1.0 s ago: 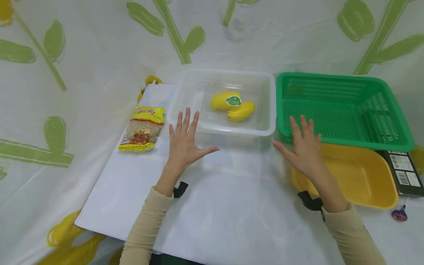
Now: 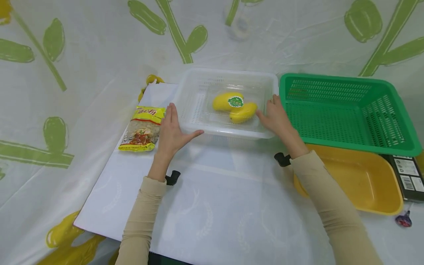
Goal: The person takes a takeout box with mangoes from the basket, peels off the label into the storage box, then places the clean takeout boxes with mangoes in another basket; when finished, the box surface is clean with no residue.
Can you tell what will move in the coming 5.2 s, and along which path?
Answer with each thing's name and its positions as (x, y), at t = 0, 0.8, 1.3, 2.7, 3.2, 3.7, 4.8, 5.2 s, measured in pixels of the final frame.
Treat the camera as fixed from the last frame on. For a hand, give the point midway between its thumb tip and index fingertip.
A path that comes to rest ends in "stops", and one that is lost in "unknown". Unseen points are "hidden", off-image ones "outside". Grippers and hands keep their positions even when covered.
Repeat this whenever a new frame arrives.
clear takeout box with mangoes: (235, 105) (235, 105) (227, 103) (222, 104) (222, 105) (225, 101) (239, 98) (238, 107)
round green and white label: (236, 102) (236, 102) (227, 101) (222, 103) (222, 103) (225, 96) (243, 95) (241, 105)
right hand: (263, 106) (256, 99) (248, 103) (243, 102) (245, 105) (252, 100) (274, 99) (275, 108)

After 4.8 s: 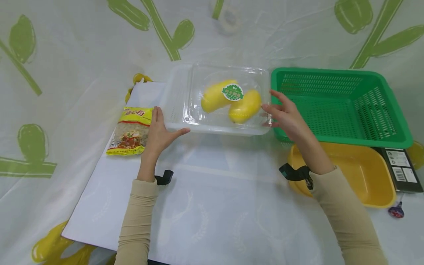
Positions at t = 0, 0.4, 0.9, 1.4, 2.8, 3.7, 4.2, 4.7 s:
clear takeout box with mangoes: (229, 96) (227, 106) (223, 126) (224, 151) (235, 176) stops
round green and white label: (233, 93) (231, 104) (226, 124) (229, 151) (235, 175) stops
right hand: (266, 95) (267, 105) (263, 123) (266, 150) (268, 178) (264, 169) (239, 170) (235, 177)

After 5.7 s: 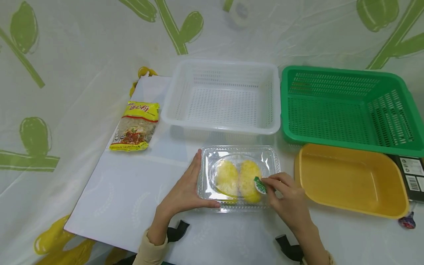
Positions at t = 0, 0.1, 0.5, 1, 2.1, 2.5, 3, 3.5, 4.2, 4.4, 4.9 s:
clear takeout box with mangoes: (241, 179) (241, 179) (241, 179) (241, 179) (241, 179) (241, 179) (244, 179) (244, 179) (245, 180) (248, 183) (258, 190)
round green and white label: (260, 185) (268, 183) (289, 173) (313, 166) (314, 174) stops
right hand: (263, 184) (271, 182) (295, 174) (320, 166) (320, 173) (321, 164) (293, 158) (274, 163) (278, 178) (284, 183) (296, 190)

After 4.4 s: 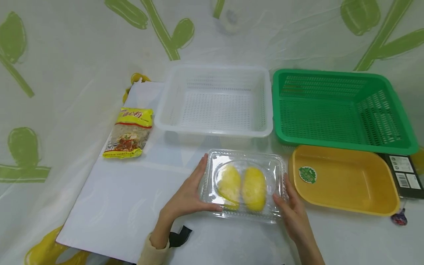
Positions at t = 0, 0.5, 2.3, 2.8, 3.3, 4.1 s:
clear takeout box with mangoes: (243, 186) (252, 193) hidden hidden hidden (327, 113)
left hand: (212, 182) (220, 184) (277, 127) stops
right hand: (278, 185) (291, 191) unknown

